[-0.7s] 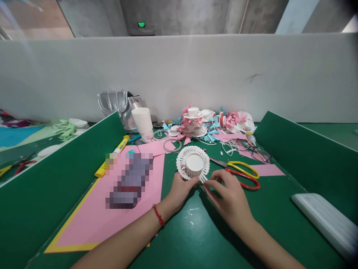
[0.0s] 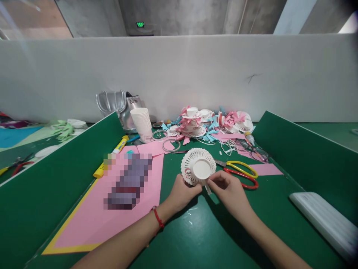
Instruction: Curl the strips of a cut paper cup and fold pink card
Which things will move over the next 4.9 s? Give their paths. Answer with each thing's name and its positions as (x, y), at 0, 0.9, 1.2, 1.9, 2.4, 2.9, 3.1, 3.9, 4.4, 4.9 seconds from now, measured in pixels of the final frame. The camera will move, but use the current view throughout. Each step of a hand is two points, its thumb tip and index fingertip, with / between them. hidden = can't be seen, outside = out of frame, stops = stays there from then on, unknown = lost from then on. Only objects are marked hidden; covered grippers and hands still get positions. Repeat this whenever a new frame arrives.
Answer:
white cut paper cup with woven rim: (199, 167) (200, 164) (200, 163) (201, 163) (199, 166) (192, 163) (196, 164) (200, 166) stops
right hand: (207, 180)/(208, 183) (207, 179)/(211, 177) (204, 181)/(211, 179) (207, 178)/(218, 180) (206, 179)/(217, 181) (208, 184)/(204, 186) (208, 181)/(203, 183) (208, 179)/(207, 183) stops

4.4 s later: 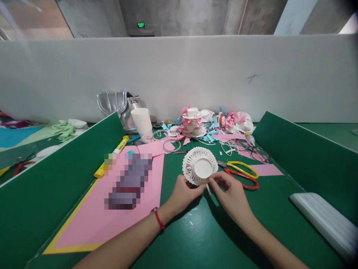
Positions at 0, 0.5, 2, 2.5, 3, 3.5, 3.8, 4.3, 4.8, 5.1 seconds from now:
left hand: (208, 186)/(207, 179) (207, 184)/(207, 178) (203, 182)/(202, 182) (200, 182)/(199, 181) (206, 182)/(203, 181) (202, 179)/(199, 180) (202, 177)/(198, 180) (204, 182)/(204, 179) (205, 184)/(206, 181) (207, 185)/(206, 181)
right hand: (209, 179)/(208, 182) (208, 179)/(209, 181) (206, 181)/(209, 176) (206, 182)/(211, 182) (206, 181)/(208, 181) (210, 184)/(204, 179) (208, 185)/(202, 187) (210, 181)/(204, 181) (207, 181)/(208, 182) (207, 181)/(210, 179)

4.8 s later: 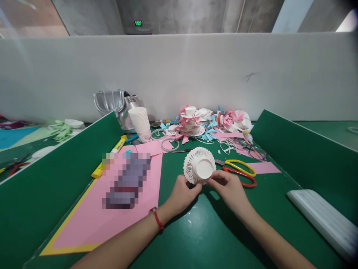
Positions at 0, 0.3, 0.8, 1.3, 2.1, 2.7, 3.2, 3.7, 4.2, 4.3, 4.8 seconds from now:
white cut paper cup with woven rim: (200, 166) (200, 165) (201, 165) (196, 162) (197, 168) (192, 181) (192, 183) (194, 183) (195, 182) (195, 179) (197, 182)
left hand: (203, 183)/(204, 180) (205, 183)/(204, 180) (205, 184)/(205, 179) (203, 181)/(202, 176) (191, 172)/(198, 159) (199, 176)/(202, 171) (199, 169)/(200, 172) (200, 170)/(201, 172) stops
right hand: (205, 179)/(206, 181) (205, 179)/(208, 178) (204, 180)/(208, 179) (207, 175)/(207, 173) (211, 176)/(210, 179) (205, 176)/(201, 178) (205, 174)/(207, 176) (206, 173)/(212, 176) (208, 172)/(209, 174) (209, 171)/(208, 172) (209, 170)/(209, 170)

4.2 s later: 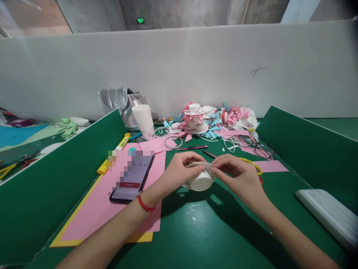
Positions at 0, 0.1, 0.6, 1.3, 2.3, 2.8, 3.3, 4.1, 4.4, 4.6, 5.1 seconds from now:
white cut paper cup with woven rim: (200, 179) (199, 176) (201, 179) (203, 184) (207, 184) (209, 189) (208, 186) (203, 183) (203, 183) (204, 179) (198, 169)
left hand: (207, 167)/(208, 166) (207, 167)/(210, 165) (207, 166)/(208, 167) (212, 171)/(207, 175) (213, 172)/(203, 176) (209, 168)/(208, 175) (209, 170)/(210, 174) (195, 162)/(199, 162) (197, 165)/(200, 164) (193, 163)/(195, 162) (201, 180)/(193, 159)
right hand: (213, 169)/(214, 171) (214, 168)/(213, 169) (214, 167)/(213, 167) (213, 172)/(212, 173) (214, 168)/(213, 172) (214, 166)/(212, 169) (214, 165)/(214, 172) (209, 168)/(213, 177) (209, 168)/(213, 178) (211, 166)/(213, 175) (206, 176)/(204, 160)

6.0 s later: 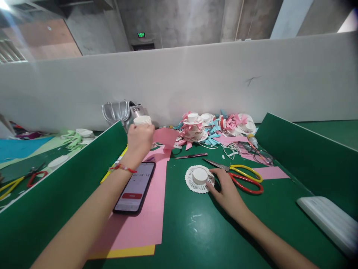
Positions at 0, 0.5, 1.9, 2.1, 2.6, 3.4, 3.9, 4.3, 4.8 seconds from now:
small pink card: (164, 139) (197, 166) (205, 159) (206, 174) (204, 197) (207, 199) (215, 201) (209, 184) (200, 183)
left hand: (153, 131)/(155, 136) (180, 168)/(183, 171) (188, 177)/(189, 182) (185, 177)/(191, 174) (191, 179)/(186, 186) (189, 179)/(183, 190) (207, 214)/(210, 202) (206, 213)/(207, 188) (192, 183)/(193, 181)
right hand: (210, 182)/(208, 172) (208, 184)/(207, 188) (216, 177)/(217, 179) (216, 180)/(215, 176) (220, 177)/(216, 174) (217, 178)/(218, 174) (219, 180)/(218, 170) (206, 207)/(194, 193) (204, 209)/(189, 191)

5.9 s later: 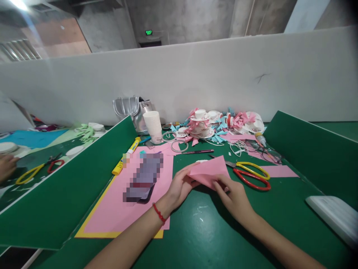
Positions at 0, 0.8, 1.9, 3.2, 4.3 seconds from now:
small pink card: (210, 173) (228, 174) (226, 173) (227, 172) (228, 175)
left hand: (193, 169)/(199, 163) (221, 170)/(220, 168) (214, 159)/(212, 164) (209, 155)/(210, 162) (211, 157)/(208, 164)
right hand: (215, 182)/(210, 183) (230, 163)/(235, 168) (230, 163)/(228, 158) (231, 159)/(233, 155) (230, 161)/(233, 171)

